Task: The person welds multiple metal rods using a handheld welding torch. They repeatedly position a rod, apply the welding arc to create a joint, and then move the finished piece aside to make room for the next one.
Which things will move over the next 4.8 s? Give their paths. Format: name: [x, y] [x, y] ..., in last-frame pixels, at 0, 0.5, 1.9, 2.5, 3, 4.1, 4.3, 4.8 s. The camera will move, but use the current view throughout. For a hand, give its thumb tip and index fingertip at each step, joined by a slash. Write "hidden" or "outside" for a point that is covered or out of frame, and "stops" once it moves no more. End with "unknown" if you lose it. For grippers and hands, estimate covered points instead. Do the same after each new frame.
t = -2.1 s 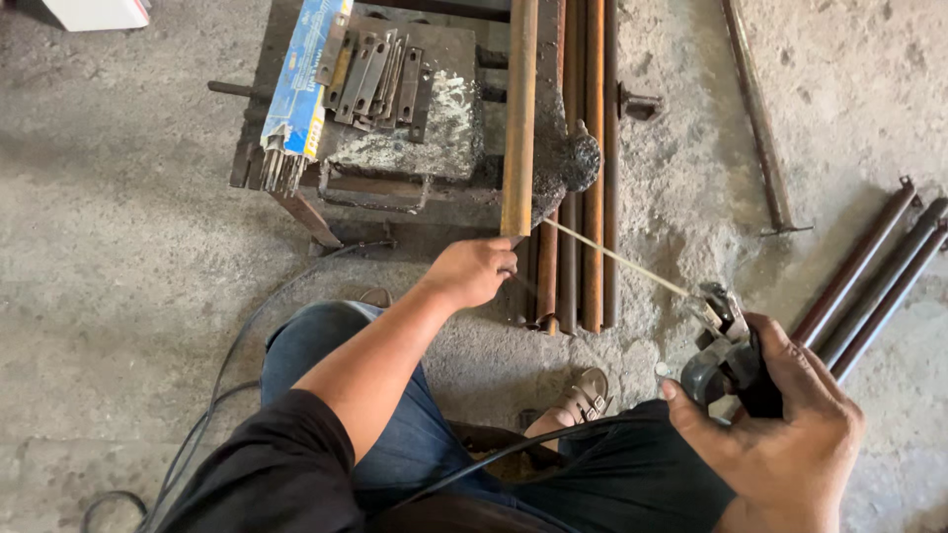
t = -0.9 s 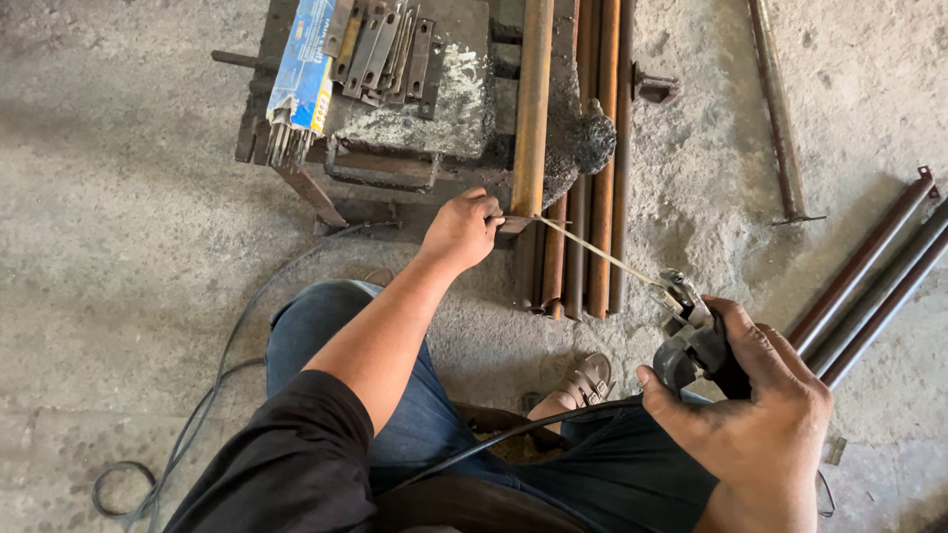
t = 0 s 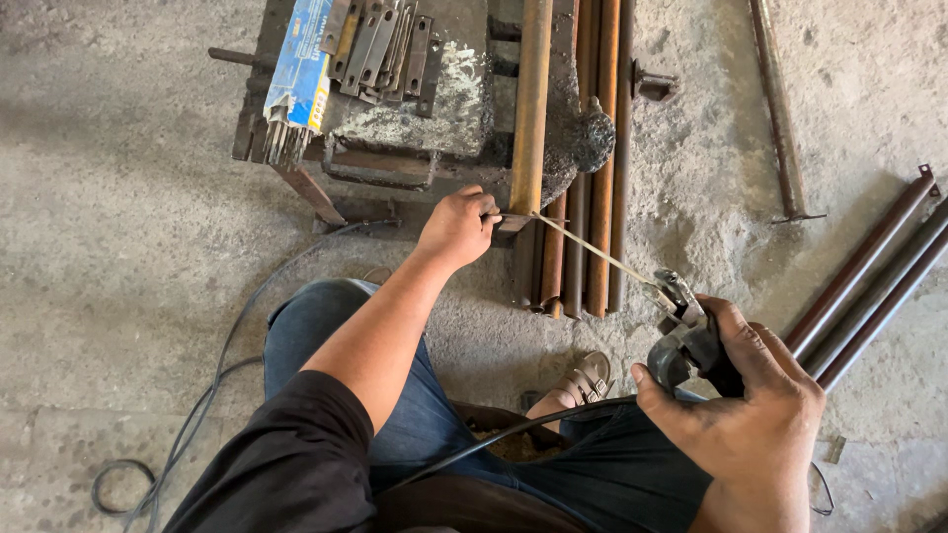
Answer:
welding electrode holder with rod: [695, 336] [692, 334] [686, 333] [688, 333] [730, 324] [743, 312] [757, 261] [682, 161]
flat metal bracket plate: [514, 216] [513, 216] [511, 217] [513, 218] [514, 217] [527, 223] [533, 226] [534, 234]
left hand: [494, 216]/[488, 216] [495, 216]/[490, 215] [495, 216]/[491, 221] [493, 218]/[491, 219] [497, 218]/[490, 214] [506, 229]/[500, 214] [495, 230]/[494, 194] [503, 236]/[491, 235]
right hand: [644, 355]/[702, 298] [642, 355]/[700, 297] [639, 358]/[693, 297] [638, 363]/[696, 297] [662, 344]/[742, 285] [674, 342]/[772, 291] [691, 301]/[781, 244] [636, 216]/[696, 130]

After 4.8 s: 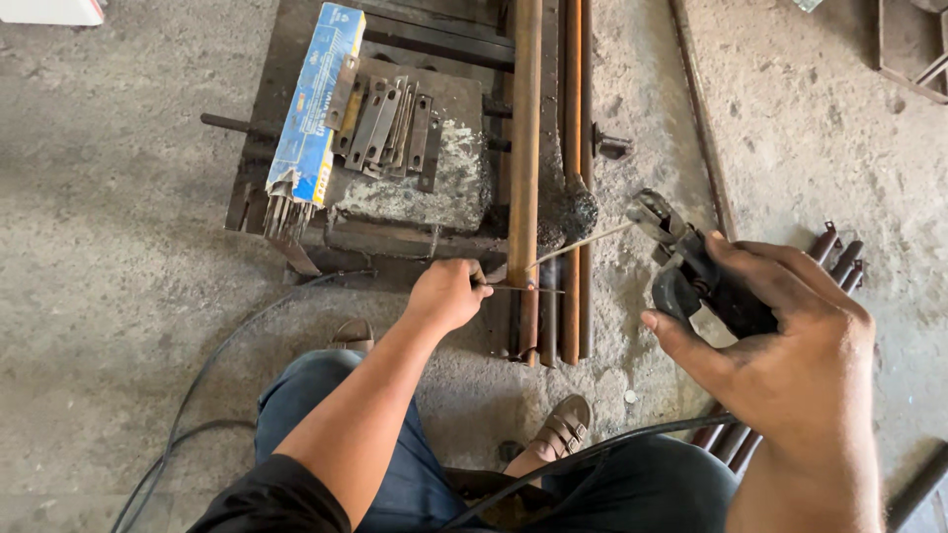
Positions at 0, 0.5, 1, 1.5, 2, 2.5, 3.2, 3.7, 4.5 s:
welding electrode holder with rod: [705, 277] [656, 218] [641, 219] [663, 206] [656, 204] [650, 201] [652, 209] [636, 217] [729, 219]
left hand: [491, 290]/[478, 288] [499, 296]/[475, 294] [496, 295]/[470, 294] [491, 289]/[470, 275] [495, 295]/[473, 283] [497, 297]/[465, 292] [498, 299]/[462, 296] [492, 312]/[463, 304] [476, 376]/[448, 361]
right hand: [659, 323]/[720, 249] [613, 271]/[670, 194] [608, 272]/[649, 191] [630, 256]/[675, 203] [620, 259]/[670, 188] [619, 251]/[669, 183] [613, 260]/[662, 191] [600, 273]/[645, 193] [692, 265]/[737, 199]

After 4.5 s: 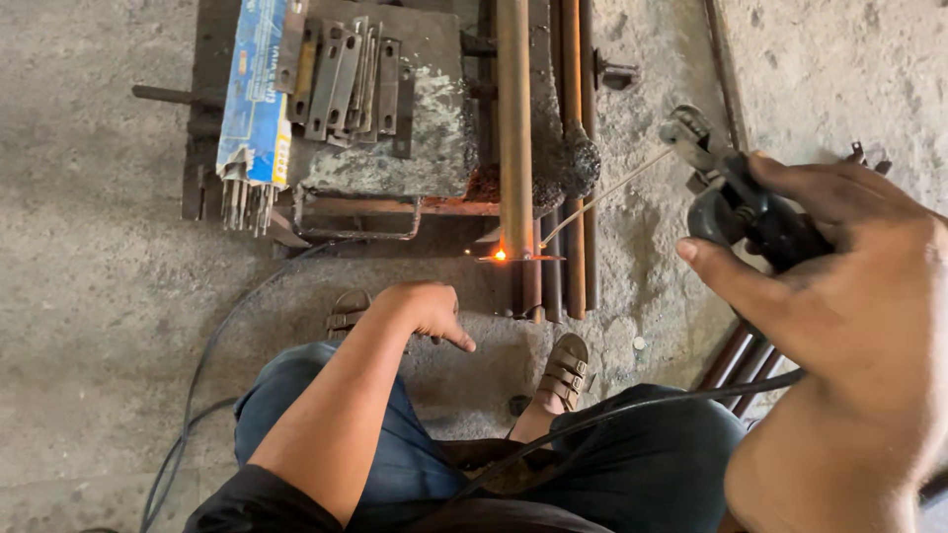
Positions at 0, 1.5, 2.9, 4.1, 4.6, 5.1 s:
welding electrode holder with rod: [744, 198] [726, 203] [779, 346] [636, 453] [633, 438] [633, 438]
left hand: [466, 352]/[437, 335] [467, 347]/[437, 329] [464, 339]/[436, 319] [472, 371]/[454, 332] stops
right hand: [697, 254]/[755, 174] [684, 248]/[736, 175] [703, 360]/[772, 313] [593, 451]/[656, 411] [588, 443]/[650, 400] [590, 441]/[650, 398]

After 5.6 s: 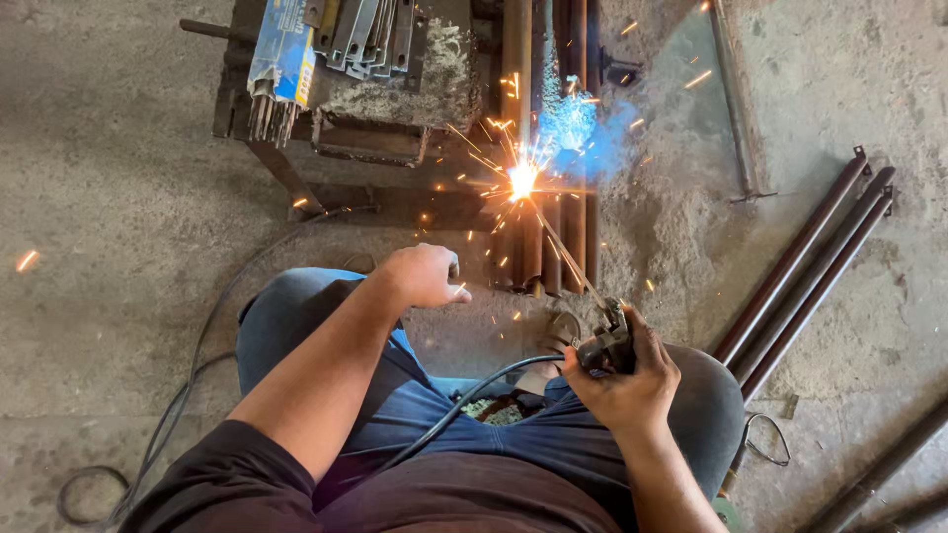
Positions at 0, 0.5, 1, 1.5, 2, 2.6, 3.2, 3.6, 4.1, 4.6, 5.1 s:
welding electrode holder with rod: [610, 345] [613, 342] [786, 351] [729, 440] hidden hidden hidden hidden hidden hidden hidden
brown steel pipe: [517, 67] [517, 67] [517, 67] [517, 67] [517, 67] outside outside [509, 34] [524, 56] [557, 33] [802, 35]
flat metal bracket plate: [518, 198] [518, 198] [518, 198] [518, 198] [518, 198] [488, 218] [475, 256] [458, 350] [482, 377] [456, 341] [745, 235]
left hand: [467, 302]/[451, 278] [467, 302]/[449, 278] [496, 389]/[481, 362] [522, 426]/[514, 398] [557, 191]/[531, 183] [552, 59]/outside [508, 107]/[498, 43] [502, 187]/[471, 117] [520, 219]/[476, 156] [524, 223]/[501, 155] [802, 130]/[764, 88]
right hand: [570, 348]/[625, 305] [573, 347]/[627, 305] [839, 340]/[785, 318] [772, 423]/[735, 420] unknown

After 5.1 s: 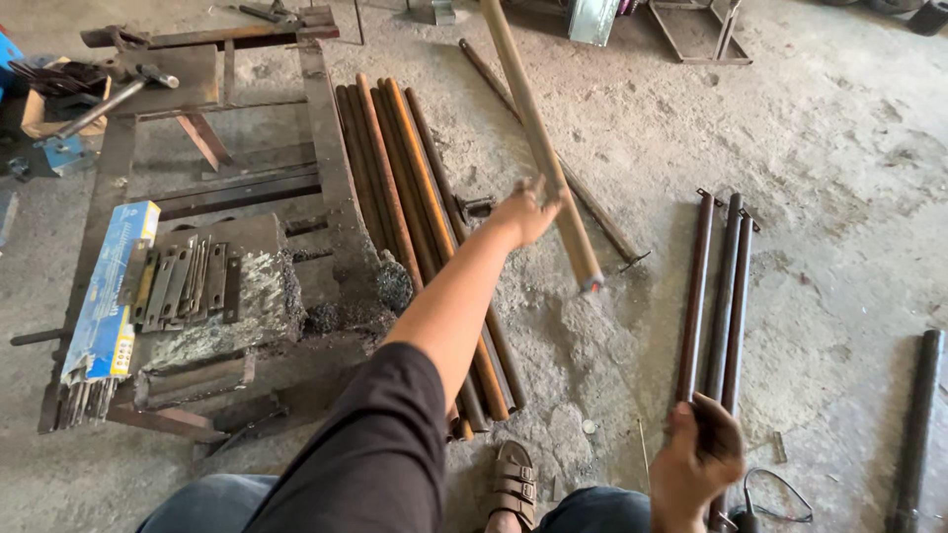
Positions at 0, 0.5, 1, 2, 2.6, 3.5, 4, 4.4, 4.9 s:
rusty orange steel pipe: [391, 207] [391, 207] [391, 207] [401, 222] [397, 213] [377, 211] [330, 222] [303, 195] [299, 186]
left hand: [563, 200]/[533, 178] [457, 412]/[442, 405] [430, 425]/[416, 421] [468, 396]/[440, 386] [469, 296]/[471, 302] [433, 415]/[392, 369] [452, 408]/[395, 376] [396, 396]/[336, 357] [392, 368]/[340, 332]
right hand: [678, 405]/[688, 396] [607, 401]/[613, 388] [577, 403]/[581, 390] [552, 408]/[555, 397] [514, 379]/[520, 369] [519, 388]/[524, 377] stops

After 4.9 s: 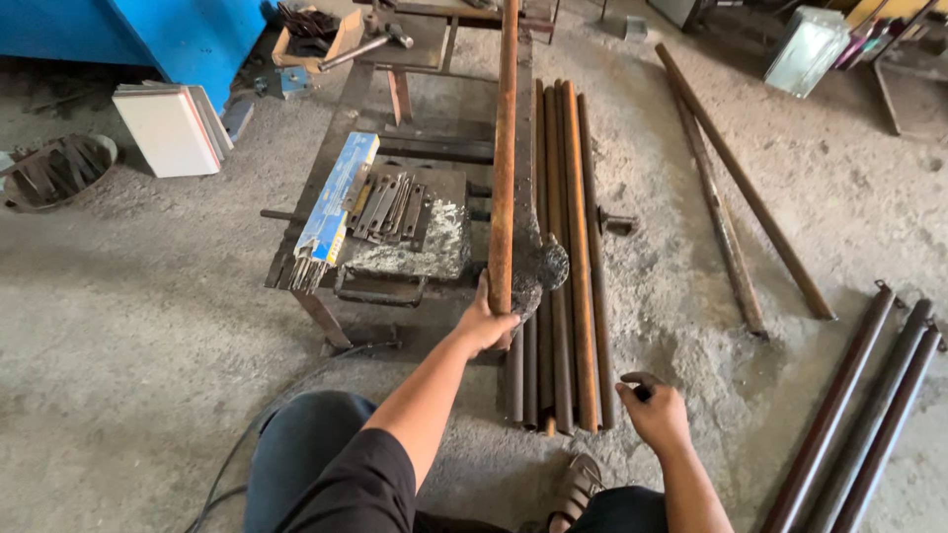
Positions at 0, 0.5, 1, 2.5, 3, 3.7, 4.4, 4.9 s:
rusty orange steel pipe: [505, 141] [510, 163] [494, 159] [504, 173] [500, 176] [465, 164] stops
flat metal bracket plate: hidden hidden hidden [390, 204] [390, 204] [390, 204] [403, 210] [467, 328]
left hand: [517, 320]/[480, 276] [506, 314]/[492, 277] [497, 302]/[481, 271] [506, 307]/[491, 283] [509, 307]/[496, 285] [442, 253]/[435, 255] [390, 233]/[386, 233] [459, 333]/[458, 330]
right hand: [619, 386]/[626, 379] [627, 389]/[634, 383] [617, 381]/[623, 374] [620, 385]/[628, 378] [620, 383]/[626, 376] [633, 394]/[640, 387] [643, 401]/[651, 393] [749, 481]/[783, 481]

